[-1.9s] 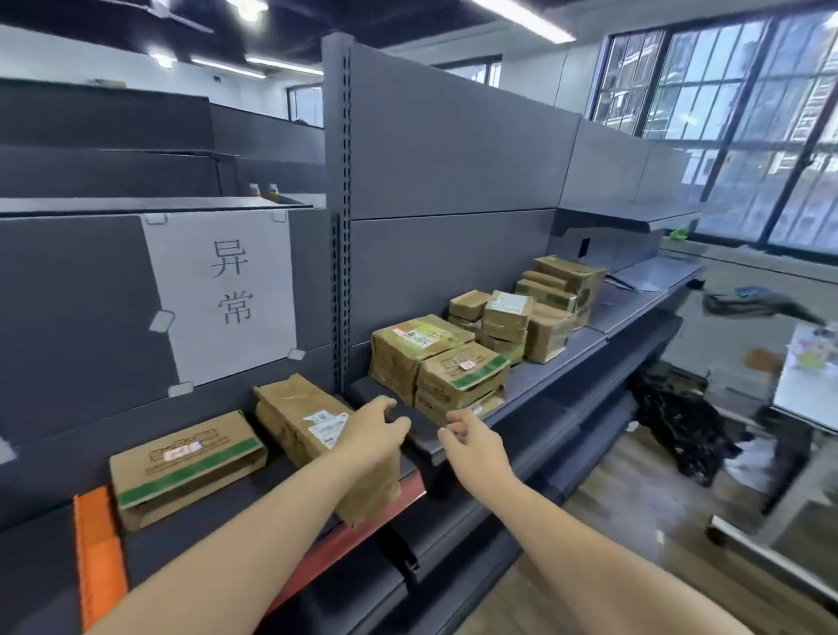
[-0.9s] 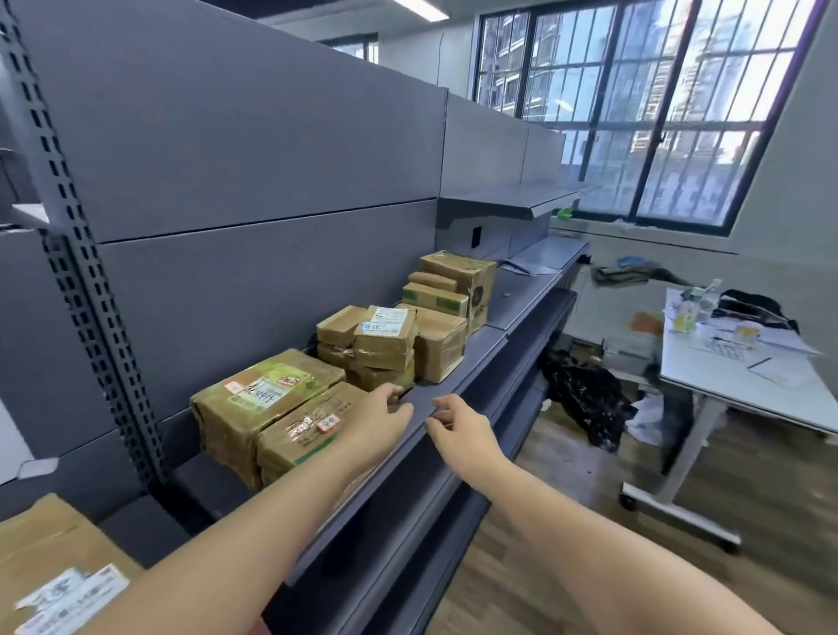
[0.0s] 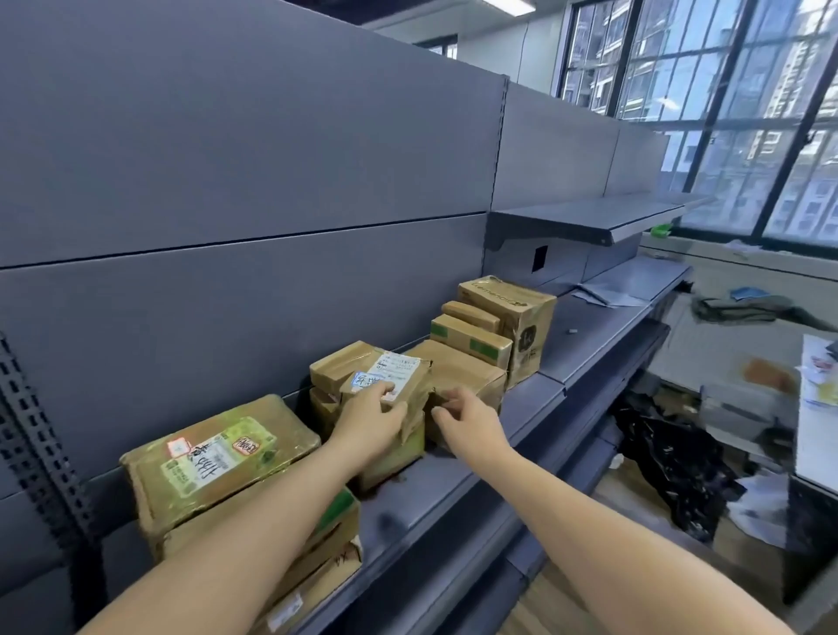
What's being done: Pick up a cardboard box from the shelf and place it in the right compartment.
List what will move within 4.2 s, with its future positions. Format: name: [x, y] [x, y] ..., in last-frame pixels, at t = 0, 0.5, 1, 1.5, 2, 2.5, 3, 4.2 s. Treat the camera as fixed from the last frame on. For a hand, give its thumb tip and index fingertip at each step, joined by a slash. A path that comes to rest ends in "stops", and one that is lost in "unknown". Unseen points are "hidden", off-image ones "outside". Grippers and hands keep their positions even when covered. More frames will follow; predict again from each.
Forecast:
small cardboard box with white label and blue-edged sticker: [392, 382] [390, 391] [387, 392] [390, 394] [391, 390] [391, 387] [388, 384] [335, 440]
left hand: [401, 399]/[393, 379] [359, 379]/[344, 363] [373, 386]/[347, 370] [381, 394]/[361, 381] [391, 402]/[363, 389] [403, 422]/[355, 390] [399, 424]/[354, 391] [389, 516]/[326, 469]
right hand: [435, 407]/[439, 395] [405, 389]/[421, 378] [395, 386]/[416, 376] [405, 392]/[426, 377] [415, 390]/[425, 367] [414, 394]/[419, 371] [412, 390]/[417, 365] [395, 454]/[386, 434]

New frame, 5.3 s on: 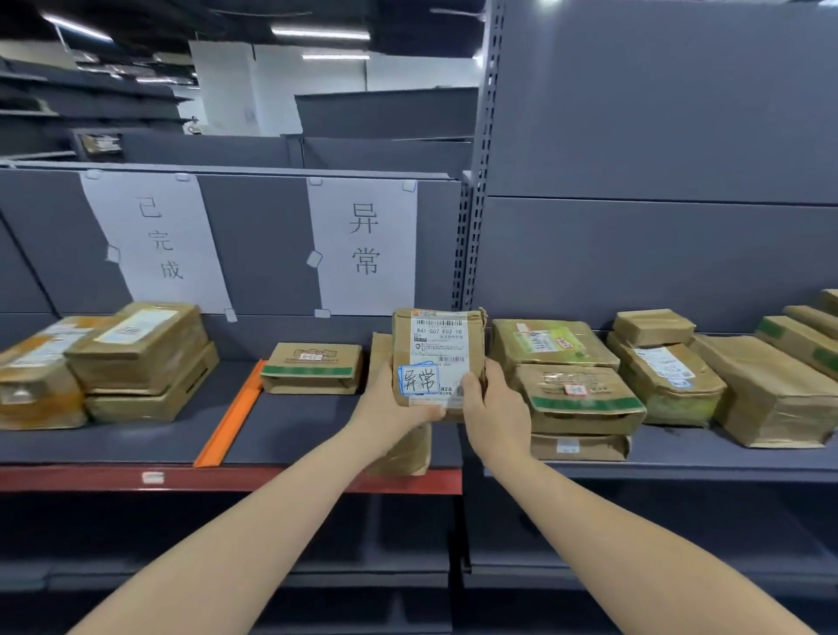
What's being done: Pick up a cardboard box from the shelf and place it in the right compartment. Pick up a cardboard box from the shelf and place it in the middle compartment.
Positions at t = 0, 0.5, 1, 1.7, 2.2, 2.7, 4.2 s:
small cardboard box with white label and blue-edged sticker: [439, 360] [307, 364] [300, 328] [289, 320] [280, 319] [284, 324] [293, 330]
left hand: [442, 414]/[428, 374] [339, 417]/[316, 365] [322, 379]/[304, 341] [309, 366]/[304, 337] [299, 357]/[290, 341] [304, 357]/[303, 349] [502, 345]/[484, 316]
right hand: [472, 371]/[474, 358] [365, 378]/[371, 379] [341, 346]/[342, 352] [325, 339]/[334, 347] [316, 335]/[324, 347] [319, 339]/[328, 351] [522, 347]/[530, 346]

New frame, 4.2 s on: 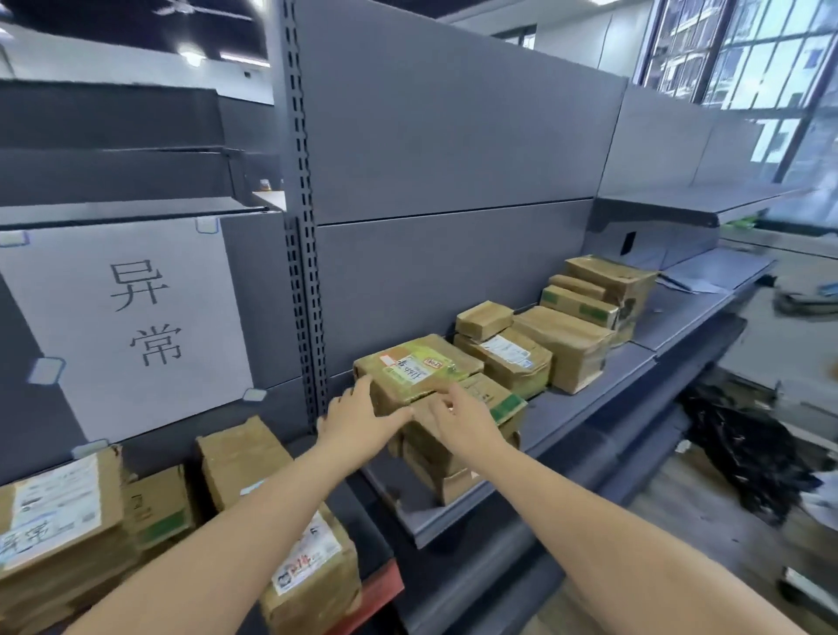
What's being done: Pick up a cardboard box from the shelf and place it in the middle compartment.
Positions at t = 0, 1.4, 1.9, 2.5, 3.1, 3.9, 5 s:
small cardboard box with white label and red-edged sticker: [484, 319] [484, 319] [484, 319] [476, 325] [474, 331] [488, 306] [497, 303]
left hand: [415, 404]/[370, 372] [586, 341]/[555, 321] [542, 322]/[517, 309] [502, 323]/[479, 305] [490, 331]/[479, 305] [502, 300]/[481, 266] [521, 297]/[489, 262]
right hand: [433, 396]/[433, 389] [598, 335]/[595, 334] [554, 319]/[553, 320] [515, 310]/[507, 299] [510, 326]/[491, 304] [515, 309]/[508, 296] [521, 306]/[511, 298]

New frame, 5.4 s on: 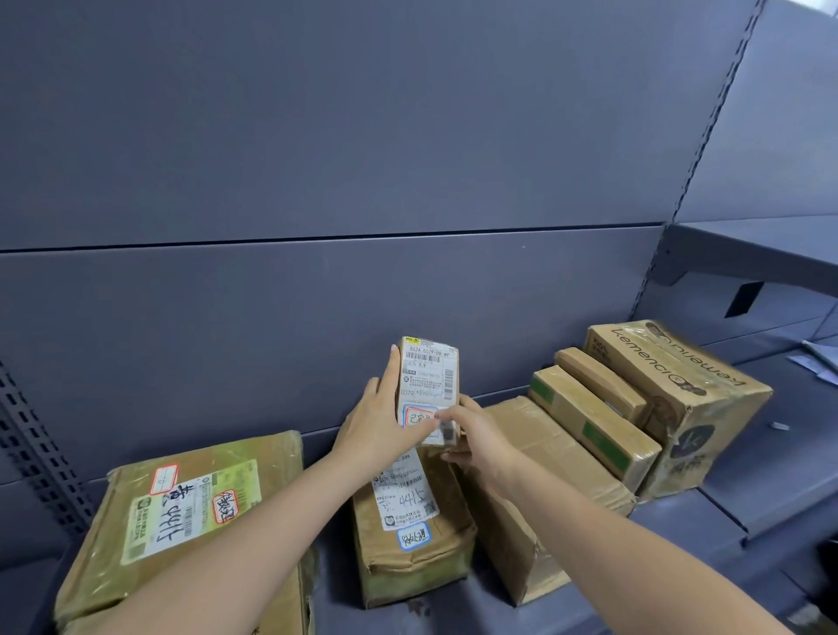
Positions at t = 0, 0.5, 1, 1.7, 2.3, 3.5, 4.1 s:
small cardboard box with white label and red-edged sticker: [428, 390] [425, 392] [416, 397] [392, 418] [315, 495] outside outside
left hand: [440, 417]/[390, 338] [441, 450]/[390, 351] [427, 456]/[383, 354] [414, 493]/[355, 377] [362, 583]/[257, 448] outside unknown
right hand: [437, 412]/[431, 397] [435, 412]/[434, 403] [428, 416]/[429, 405] [407, 440]/[407, 424] [330, 525]/[340, 486] outside outside

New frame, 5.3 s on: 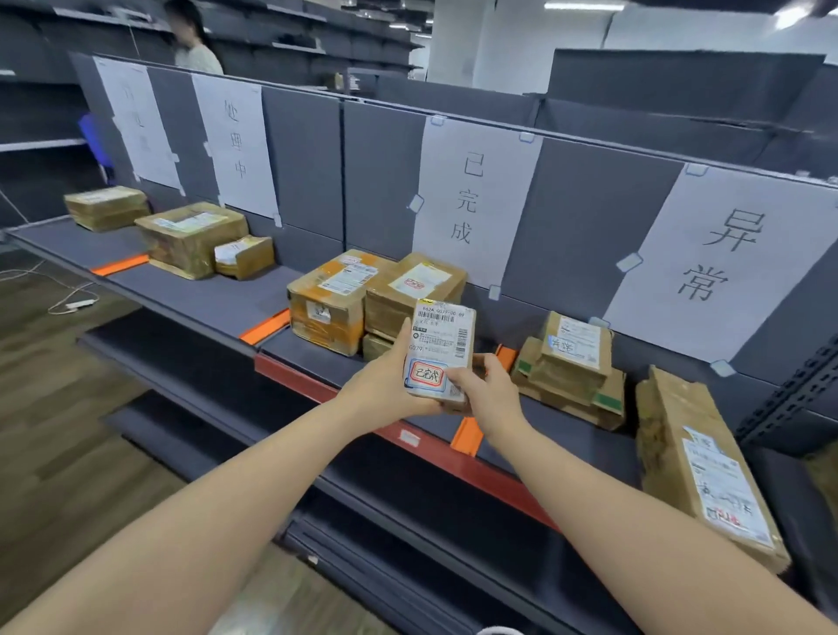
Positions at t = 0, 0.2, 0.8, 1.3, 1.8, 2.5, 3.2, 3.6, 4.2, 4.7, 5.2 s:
small cardboard box with white label and red-edged sticker: [439, 350] [424, 338] [400, 283] [386, 270] [383, 282] [388, 283] [378, 272] [378, 272] [378, 272] hidden hidden
left hand: [449, 403]/[419, 311] [422, 382]/[397, 298] [394, 300]/[386, 247] [362, 271]/[364, 230] [345, 267]/[355, 244] [352, 274]/[360, 251] [390, 250]/[398, 216] [454, 281]/[474, 247] [589, 393]/[611, 358] [768, 543]/[777, 494] outside
right hand: [446, 369]/[456, 362] [422, 350]/[433, 345] [402, 275]/[404, 279] [383, 250]/[377, 263] [367, 257]/[371, 269] [368, 252]/[375, 260] [400, 244]/[410, 243] [467, 278]/[479, 271] [601, 389]/[618, 380] [773, 535]/[796, 525] outside

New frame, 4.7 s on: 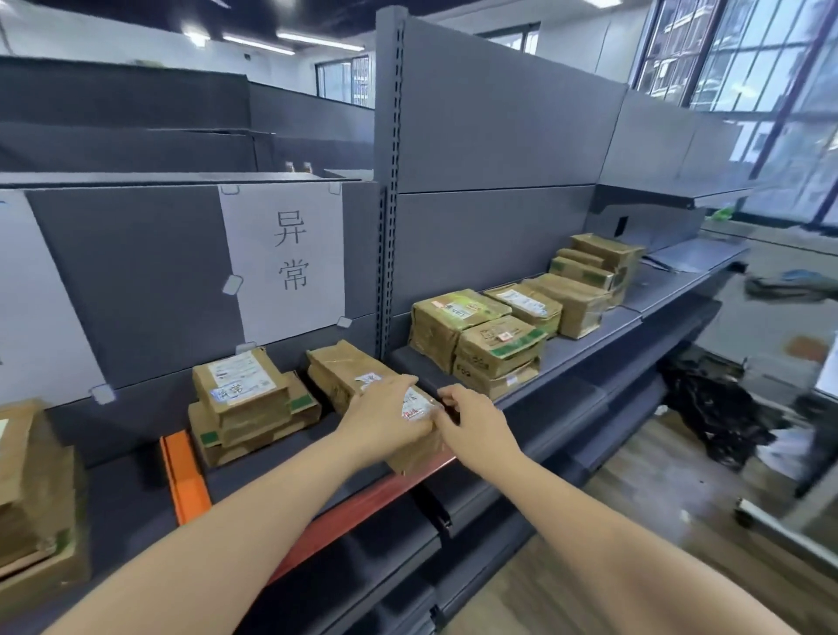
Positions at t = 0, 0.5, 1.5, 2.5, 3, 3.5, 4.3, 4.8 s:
left hand: [438, 416]/[421, 384] [497, 376]/[491, 360] [568, 322]/[561, 322] [593, 282]/[587, 284] [592, 275]/[584, 274] [599, 260]/[590, 259] [591, 265]/[585, 268] [584, 264]/[580, 269]
right hand: [434, 407]/[436, 391] [515, 378]/[511, 371] [589, 326]/[591, 317] [609, 289]/[607, 283] [606, 278]/[603, 272] [602, 260]/[596, 257] [592, 260]/[590, 256] [591, 259]/[587, 254]

